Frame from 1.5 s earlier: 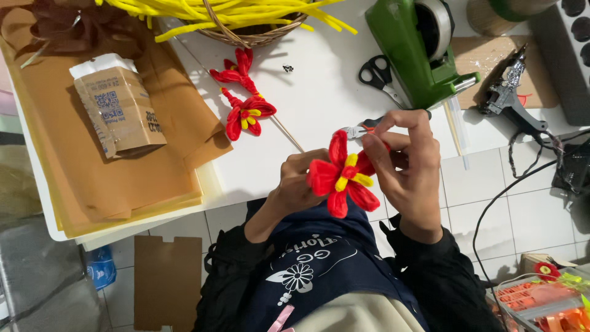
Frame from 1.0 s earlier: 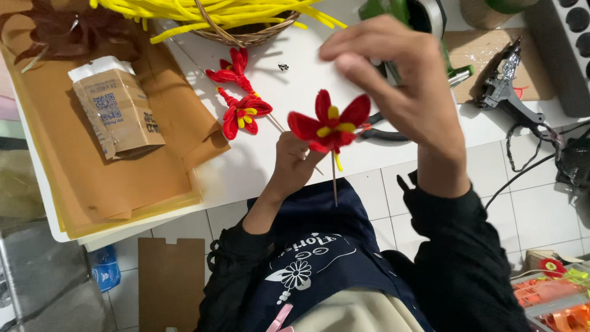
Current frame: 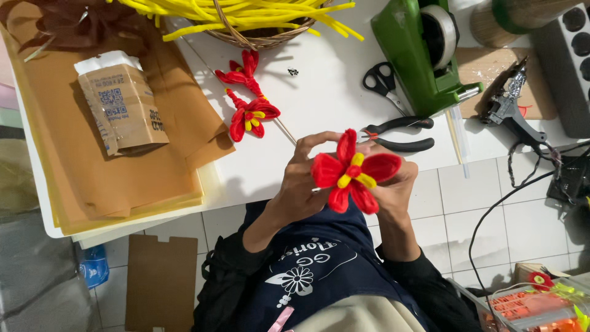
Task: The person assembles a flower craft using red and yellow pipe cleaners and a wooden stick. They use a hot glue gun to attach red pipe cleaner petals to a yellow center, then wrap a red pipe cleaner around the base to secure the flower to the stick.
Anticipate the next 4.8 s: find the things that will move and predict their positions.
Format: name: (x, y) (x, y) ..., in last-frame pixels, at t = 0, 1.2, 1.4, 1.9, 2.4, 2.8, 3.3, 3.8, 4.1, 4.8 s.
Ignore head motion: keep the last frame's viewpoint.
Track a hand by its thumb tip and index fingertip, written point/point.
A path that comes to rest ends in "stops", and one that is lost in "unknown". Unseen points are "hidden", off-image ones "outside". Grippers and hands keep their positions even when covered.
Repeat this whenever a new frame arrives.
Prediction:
red and yellow pipe cleaner flower on a wooden stick: (353, 173) (357, 184) (358, 187) (361, 191) (362, 207) (362, 208) (344, 184) (331, 128) (315, 114) (307, 107)
left hand: (348, 185)/(354, 176) (344, 193)/(339, 183) (344, 197)/(338, 190) (348, 195)/(339, 197) (353, 208)/(345, 206) (350, 203)/(344, 205) (340, 192)/(334, 180) (332, 138)/(328, 128) (314, 118)/(314, 112) (312, 120)/(308, 117)
right hand: (351, 183)/(358, 166) (349, 194)/(358, 179) (348, 200)/(360, 184) (355, 199)/(362, 186) (357, 212)/(364, 202) (359, 212)/(363, 204) (341, 191)/(347, 186) (328, 145)/(338, 134) (322, 119)/(329, 108) outside

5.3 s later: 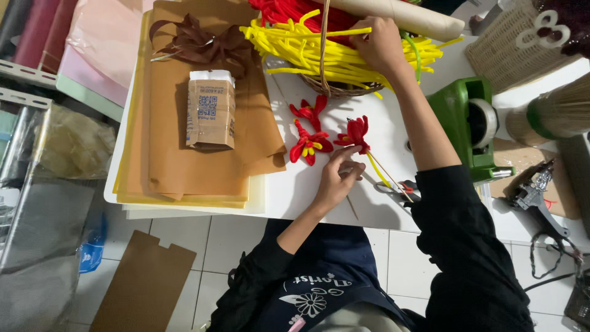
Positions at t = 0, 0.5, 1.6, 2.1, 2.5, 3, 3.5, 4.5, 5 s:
red and yellow pipe cleaner flower on a wooden stick: (360, 141) (364, 140) (382, 152) (393, 158) (404, 162) (412, 172) (414, 173) (404, 172) (369, 149)
black hot glue gun: (534, 191) (534, 191) (534, 191) (550, 212) (532, 267) (447, 232) (442, 231) (463, 247) (565, 214)
long red pipe cleaner: hidden (489, 55) (423, 194) stops
left hand: (364, 165)/(361, 147) (367, 167)/(363, 147) (378, 169)/(377, 155) (386, 172)/(388, 163) (395, 177)/(392, 178) (402, 187)/(399, 186) (405, 187)/(402, 184) (392, 183)/(393, 185) (361, 162)/(358, 164)
right hand: (356, 37)/(346, 29) (484, 32)/(502, 56) (535, 234)/(583, 201) (539, 228)/(548, 215) (525, 284)/(509, 250) (451, 250)/(451, 243) (447, 250)/(454, 249) (473, 262)/(469, 240) (559, 246)/(586, 243)

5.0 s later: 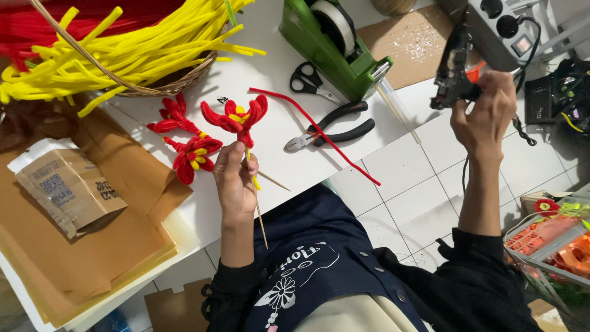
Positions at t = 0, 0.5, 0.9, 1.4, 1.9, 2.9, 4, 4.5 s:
red and yellow pipe cleaner flower on a wooden stick: (241, 126) (244, 130) (238, 132) (238, 129) (247, 136) (256, 138) (330, 198) (278, 139)
black hot glue gun: (457, 69) (424, 66) (417, 74) stops
long red pipe cleaner: (322, 133) (322, 133) (322, 140) (328, 117) (276, 149) (282, 154) (301, 181) (354, 167)
left hand: (241, 145)/(241, 148) (246, 148)/(245, 151) (238, 147)/(237, 147) (241, 149)/(235, 152) (238, 152)/(244, 153) (247, 146)/(254, 153) (311, 201)/(312, 197) (267, 153)/(271, 151)
right hand: (466, 103)/(484, 88) (457, 82)/(448, 75) (290, 110)/(286, 109) (313, 94)/(308, 92) (276, 146)/(275, 146) (272, 147)/(271, 148) (294, 175)/(299, 170) (283, 171)/(283, 176)

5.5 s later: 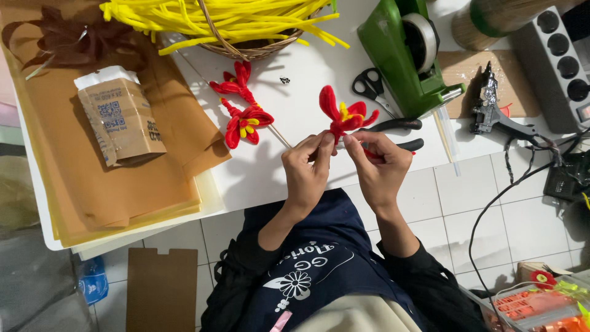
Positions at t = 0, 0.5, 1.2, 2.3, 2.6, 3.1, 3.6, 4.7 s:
red and yellow pipe cleaner flower on a wooden stick: (342, 123) (344, 129) (358, 154) (338, 130) (335, 130) (346, 127) (337, 118) (321, 113)
long red pipe cleaner: (372, 154) (370, 152) (344, 164) (353, 161) (329, 147) (349, 173) (330, 133) (320, 125)
left hand: (331, 135)/(338, 137) (329, 139)/(342, 152) (339, 153)/(338, 180) (320, 138)/(330, 159) (320, 138)/(328, 160) (325, 134)/(335, 141) (321, 133)/(332, 152) (312, 142)/(323, 156)
right hand: (345, 136)/(349, 136) (344, 138)/(346, 142) (349, 161)/(352, 157) (335, 147)/(336, 151) (333, 149)/(339, 155) (337, 141)/(343, 152) (333, 135)/(338, 154) (327, 130)/(324, 131)

